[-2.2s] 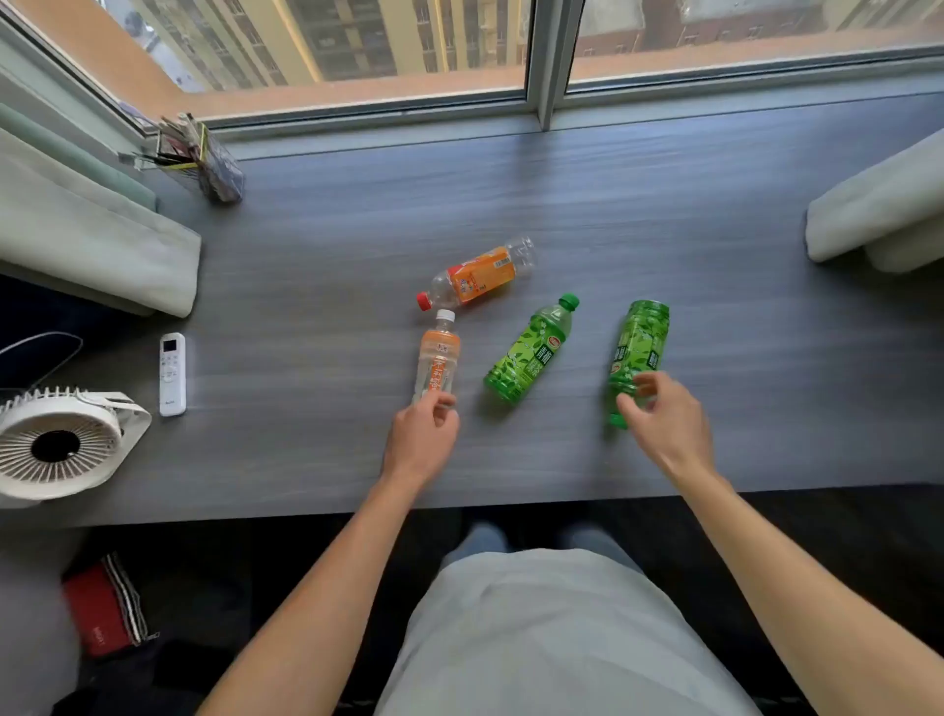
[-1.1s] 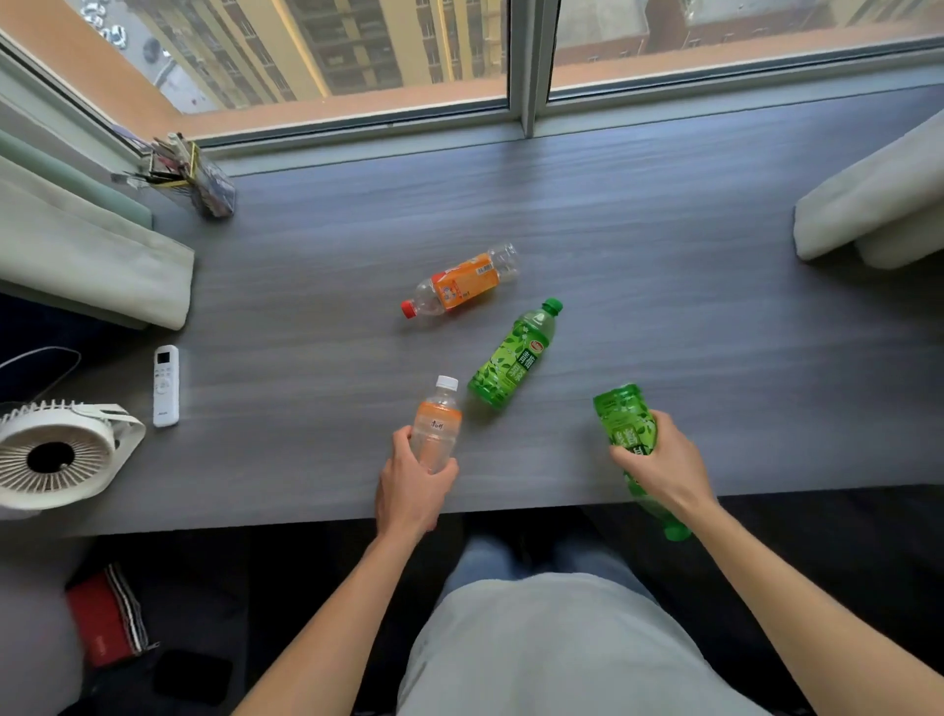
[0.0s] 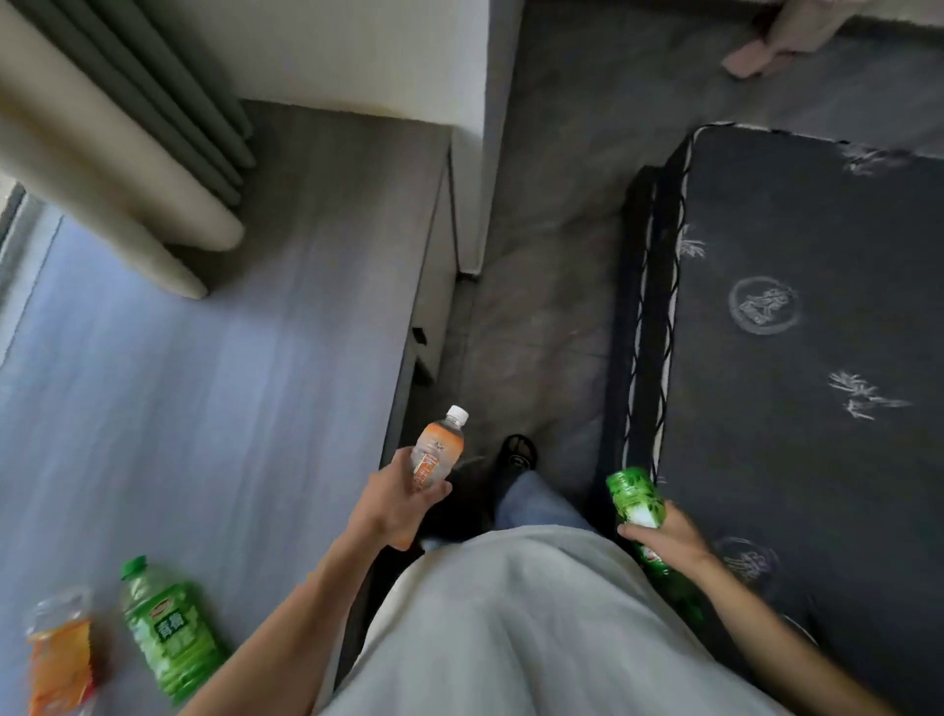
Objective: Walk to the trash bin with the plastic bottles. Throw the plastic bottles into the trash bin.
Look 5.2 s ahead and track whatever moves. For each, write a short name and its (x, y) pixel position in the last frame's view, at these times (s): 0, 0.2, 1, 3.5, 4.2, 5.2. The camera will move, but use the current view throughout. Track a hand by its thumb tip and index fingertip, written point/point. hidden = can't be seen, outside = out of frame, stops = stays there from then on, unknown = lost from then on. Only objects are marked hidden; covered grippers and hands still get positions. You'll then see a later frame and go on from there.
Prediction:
white-capped bottle with orange label: (426, 472) (459, 426) (527, 178) outside outside outside
green tea bottle: (653, 540) (670, 470) (699, 264) outside outside outside
left hand: (449, 485)/(422, 466) (480, 437)/(449, 426) (543, 189)/(520, 188) outside outside outside
right hand: (620, 538)/(639, 526) (638, 469)/(655, 458) (665, 278)/(688, 288) outside outside outside

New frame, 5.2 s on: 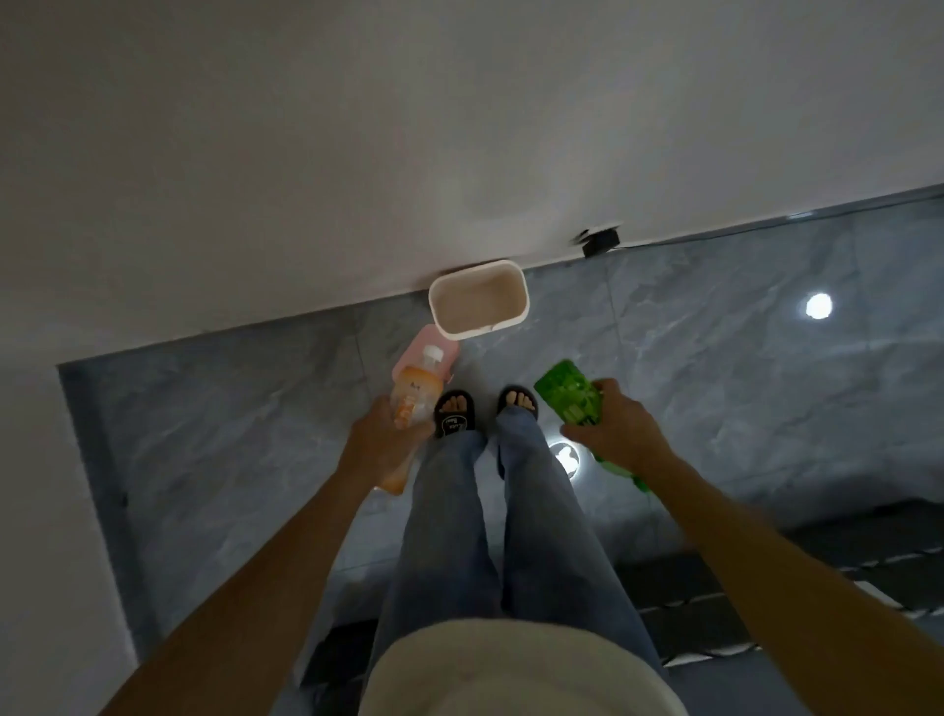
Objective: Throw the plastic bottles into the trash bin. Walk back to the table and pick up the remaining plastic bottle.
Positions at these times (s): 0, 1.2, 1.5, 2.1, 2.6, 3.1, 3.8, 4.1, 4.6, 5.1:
white-capped bottle with orange label: (409, 415) (440, 325) (452, 321) (479, 308) (481, 308) (477, 318) (477, 318) (477, 318) (477, 318) hidden
green tea bottle: (593, 421) (468, 314) (468, 308) (468, 308) (468, 308) (468, 308) (468, 308) (468, 308) hidden hidden
left hand: (433, 422)/(402, 411) (453, 329)/(439, 321) (467, 325)/(450, 312) (485, 317)/(482, 297) (477, 310)/(474, 312) (454, 408)/(450, 424) (402, 617)/(411, 628) outside outside outside
right hand: (561, 430)/(590, 394) (470, 321)/(470, 307) (480, 314)/(484, 320) (500, 333)/(497, 327) (499, 335)/(494, 321) (545, 424)/(547, 437) (638, 521)/(640, 538) (535, 510)/(551, 517) (348, 621)/(369, 615) (251, 580)/(278, 570)

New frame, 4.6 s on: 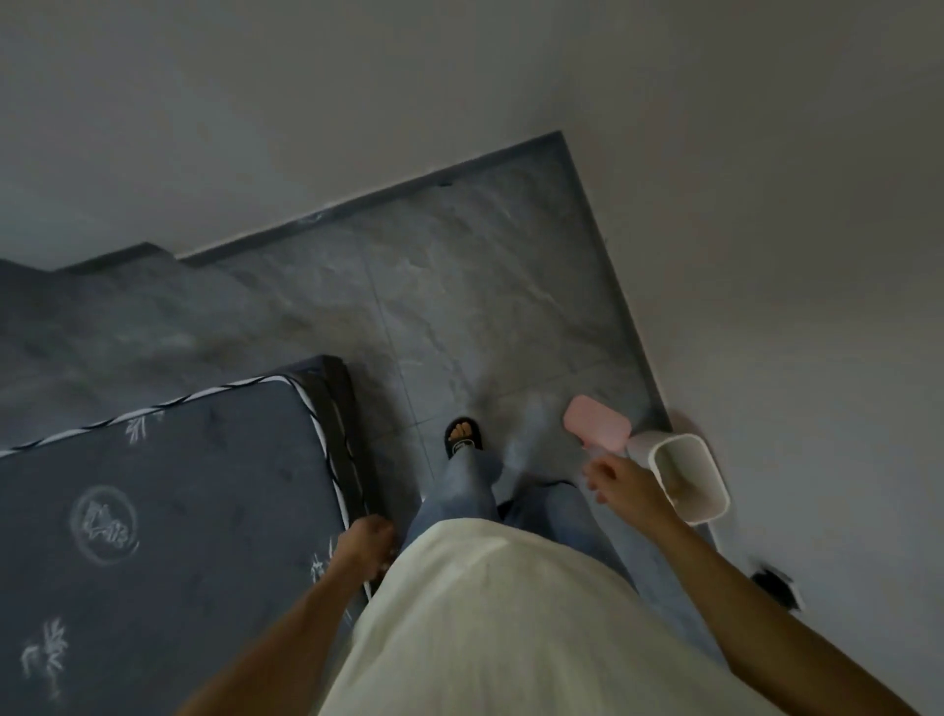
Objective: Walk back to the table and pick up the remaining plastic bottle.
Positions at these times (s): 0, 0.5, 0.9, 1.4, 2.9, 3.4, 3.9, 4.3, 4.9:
left hand: (388, 534)/(396, 546) (366, 347)/(374, 354) (346, 384)/(358, 390) (277, 368)/(279, 363) outside outside outside outside outside
right hand: (592, 473)/(590, 485) (606, 392)/(604, 406) (467, 211)/(477, 227) (259, 160)/(275, 171) outside outside outside outside outside

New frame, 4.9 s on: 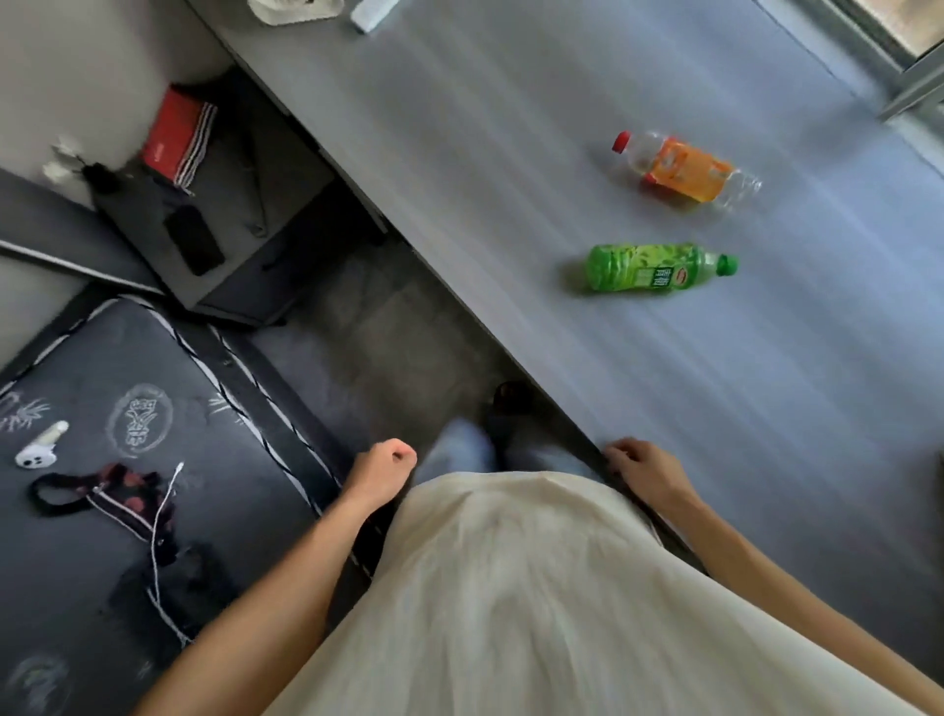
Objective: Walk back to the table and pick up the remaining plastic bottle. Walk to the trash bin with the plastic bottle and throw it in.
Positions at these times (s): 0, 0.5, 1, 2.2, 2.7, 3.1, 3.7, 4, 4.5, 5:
green tea bottle: (656, 267) (656, 267) (656, 267) (654, 353) (555, 460) (390, 548) (422, 693) outside outside outside
red-capped bottle with orange label: (687, 168) (687, 168) (687, 168) (555, 235) (483, 271) (557, 409) (572, 504) (616, 525) outside outside
left hand: (409, 457)/(417, 465) (372, 354)/(376, 367) (573, 187)/(576, 193) (568, 253)/(570, 230) (483, 295)/(498, 275) (538, 424)/(561, 409) (554, 516)/(583, 499) (601, 537)/(624, 520) outside outside
right hand: (608, 452)/(602, 463) (578, 358)/(570, 367) (625, 316)/(632, 327) (632, 332)/(669, 362) (547, 436)/(567, 473) (403, 518)/(390, 553) (446, 678)/(423, 683) outside outside outside

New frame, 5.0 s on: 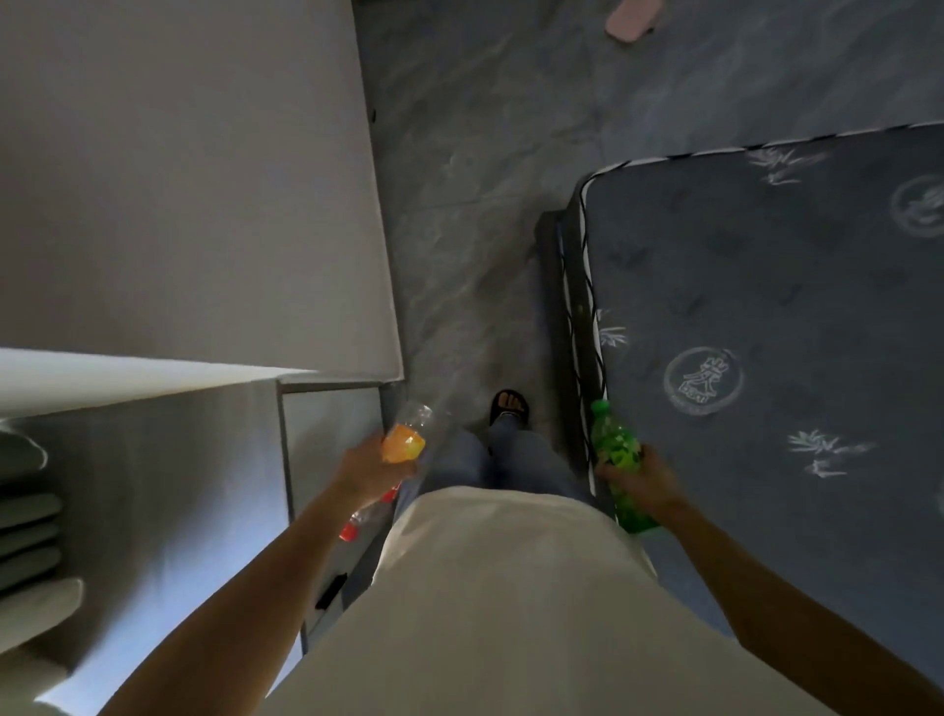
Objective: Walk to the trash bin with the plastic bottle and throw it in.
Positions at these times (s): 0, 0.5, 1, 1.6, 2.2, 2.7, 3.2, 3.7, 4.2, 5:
green tea bottle: (621, 465) (577, 265) (628, 223) outside (708, 26) outside outside outside outside outside
red-capped bottle with orange label: (391, 462) (368, 367) (416, 122) (416, 15) outside outside outside outside outside outside
left hand: (417, 467)/(397, 454) (395, 358)/(373, 366) (441, 111)/(418, 118) (443, 4)/(429, 28) outside outside outside outside outside outside
right hand: (596, 471)/(622, 459) (550, 269)/(584, 263) (602, 222)/(628, 236) outside/(654, 4) outside/(708, 43) outside/(825, 2) outside outside outside outside

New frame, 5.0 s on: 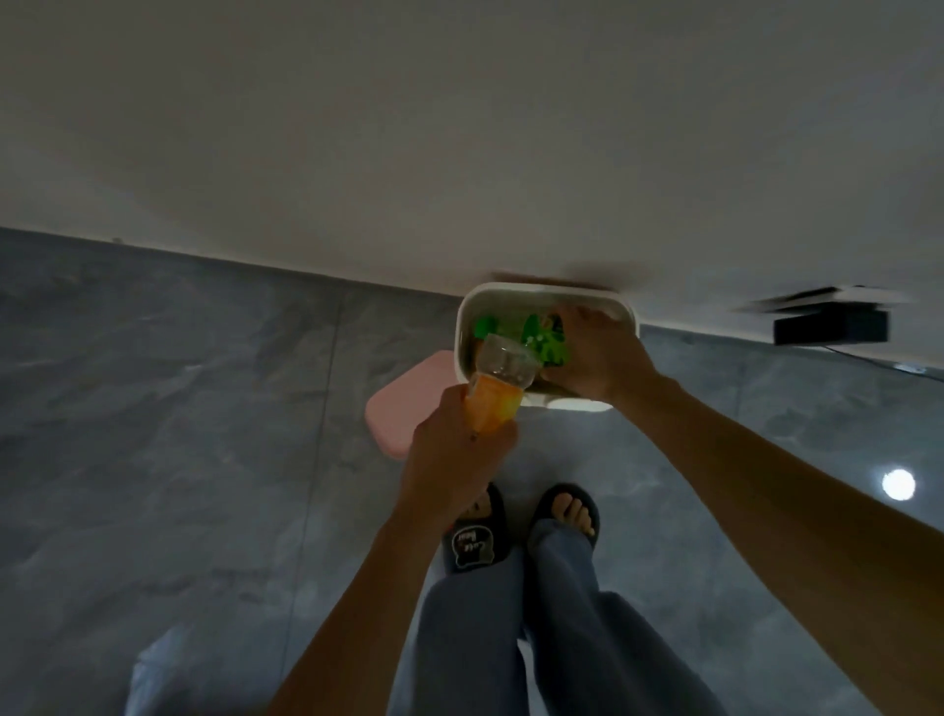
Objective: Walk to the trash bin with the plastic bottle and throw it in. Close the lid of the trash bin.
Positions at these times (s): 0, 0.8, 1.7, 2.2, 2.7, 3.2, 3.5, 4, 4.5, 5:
red-capped bottle with orange label: (488, 410) (542, 357) (548, 365) (538, 368) (538, 368) (538, 368) (538, 368) hidden hidden hidden
pink trash bin lid: (416, 403) (416, 403) (416, 403) (416, 403) (423, 405) (421, 481) (452, 467) (560, 351) (545, 345) (548, 343)
left hand: (509, 427)/(493, 422) (559, 390)/(538, 340) (549, 384)/(549, 355) (418, 472)/(419, 456) (418, 455)/(422, 448) (402, 527)/(419, 505) (457, 496)/(469, 466) (548, 423)/(551, 374) (532, 417)/(542, 370) (532, 409)/(548, 363)
right hand: (536, 374)/(555, 314) (566, 400)/(565, 394) (568, 412)/(559, 395) (473, 476)/(447, 446) (455, 431)/(448, 428) (458, 532)/(443, 500) (475, 507)/(479, 492) (560, 414)/(538, 408) (542, 398)/(530, 402) (537, 394)/(536, 408)

